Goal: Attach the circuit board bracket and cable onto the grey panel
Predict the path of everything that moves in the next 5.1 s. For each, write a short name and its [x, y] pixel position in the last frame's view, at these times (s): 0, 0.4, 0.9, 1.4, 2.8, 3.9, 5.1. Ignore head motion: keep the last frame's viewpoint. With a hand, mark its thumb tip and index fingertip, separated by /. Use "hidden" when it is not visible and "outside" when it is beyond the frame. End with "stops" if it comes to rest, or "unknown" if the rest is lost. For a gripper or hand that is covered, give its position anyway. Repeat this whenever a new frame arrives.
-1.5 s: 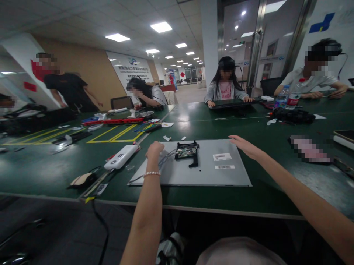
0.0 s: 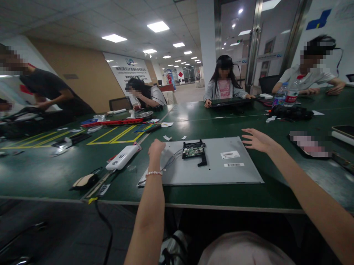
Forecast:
grey metal panel: [200, 160] [203, 160] [206, 160] [209, 160] [218, 160] [228, 161] [228, 161]
left hand: [165, 144]/[159, 143] [164, 146]/[161, 144] [166, 145]/[163, 145] [168, 144]/[165, 146] [172, 143]/[172, 144] [181, 141]/[180, 143] unknown
right hand: [246, 129]/[243, 129] [246, 130]/[244, 129] [247, 131]/[244, 130] [250, 130]/[249, 129] [255, 131]/[254, 131] [260, 135]/[264, 130] [261, 136]/[264, 131]

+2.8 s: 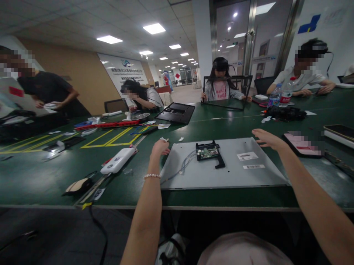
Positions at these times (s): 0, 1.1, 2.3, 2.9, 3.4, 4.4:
grey metal panel: [216, 161] [225, 162] [226, 162] [230, 161] stops
black bracket with circuit board: [208, 152] [208, 152] [208, 152] [208, 152] [231, 148] [218, 130]
left hand: [169, 145]/[170, 146] [179, 143]/[178, 145] unknown
right hand: [252, 132]/[251, 132] [256, 135]/[261, 130] [257, 136]/[261, 132] [237, 144]/[236, 131] [232, 159]/[225, 137] [232, 158]/[225, 135]

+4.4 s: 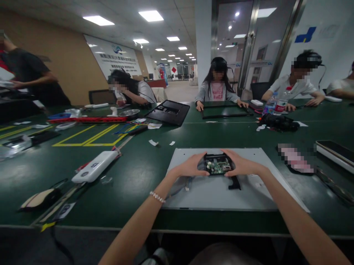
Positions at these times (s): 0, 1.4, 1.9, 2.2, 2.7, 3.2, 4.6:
left hand: [208, 176]/[208, 152] [209, 175]/[208, 153] [210, 178]/[208, 154] [210, 178]/[207, 154] [211, 181]/[210, 156] [206, 175]/[205, 156] [173, 148]/[175, 147]
right hand: [226, 175]/[220, 148] [226, 174]/[221, 150] [229, 176]/[223, 151] [229, 176]/[224, 151] [232, 177]/[228, 152] [230, 179]/[226, 154] [232, 179]/[229, 152]

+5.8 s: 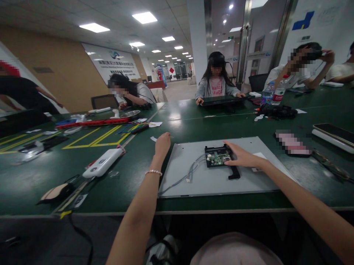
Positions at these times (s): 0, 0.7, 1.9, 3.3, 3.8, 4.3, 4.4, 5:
long grey tape strip: [154, 138] [154, 138] [154, 138] [154, 138] [157, 139] [168, 146] [170, 147] [188, 159]
short grey tape piece: [170, 137] [210, 134] [208, 145] stops
left hand: [169, 136]/[171, 136] [205, 136]/[209, 136] [209, 146]/[207, 147] [166, 144]/[162, 141] [167, 142]/[163, 136] [177, 134]/[177, 132] [184, 138]/[184, 138] [198, 170]/[201, 165]
right hand: [226, 163]/[223, 141] [224, 162]/[221, 140] [222, 161]/[219, 139] [223, 153]/[220, 138] [221, 152]/[219, 139] [223, 149]/[220, 135] [221, 147]/[218, 133] [203, 166]/[194, 164]

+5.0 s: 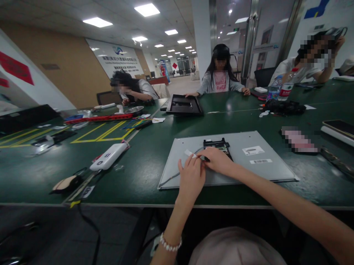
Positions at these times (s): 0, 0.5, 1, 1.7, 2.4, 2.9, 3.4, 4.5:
grey metal panel: [221, 158] [221, 158] [221, 158] [221, 158] [221, 158] [221, 158] [221, 157] [204, 158]
grey cable: [178, 174] [194, 159] [194, 158] [130, 170] stops
long grey tape strip: [190, 154] [192, 158] [188, 157] hidden hidden [137, 168] stops
left hand: [200, 166]/[203, 161] [187, 166]/[190, 156] [193, 169]/[197, 161] [192, 164]/[194, 162] [193, 163]/[193, 162] [180, 137]/[180, 136] [173, 142]/[175, 142] [173, 141]/[169, 140]
right hand: [205, 161]/[196, 159] [200, 162]/[198, 165] [200, 167]/[199, 170] [201, 195]/[196, 172] [203, 194]/[197, 173] [245, 129]/[244, 127] [261, 137]/[264, 140] [239, 172]/[233, 150]

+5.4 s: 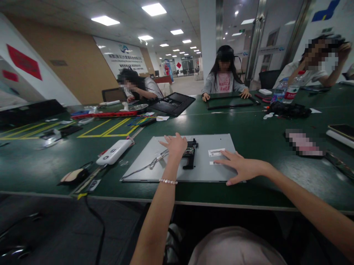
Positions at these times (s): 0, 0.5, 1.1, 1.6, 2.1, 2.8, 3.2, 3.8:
grey metal panel: [184, 157] [177, 156] stops
black bracket with circuit board: [185, 150] [177, 148] [176, 147] [171, 142] stops
long grey tape strip: [160, 160] [160, 160] [160, 160] [160, 160] [171, 139] [176, 131] [177, 128] [178, 129]
left hand: [184, 138]/[177, 136] [188, 140]/[180, 139] [186, 146]/[172, 145] [180, 140]/[167, 140] [153, 144]/[150, 142] unknown
right hand: [229, 187]/[216, 162] [213, 184]/[205, 163] unknown

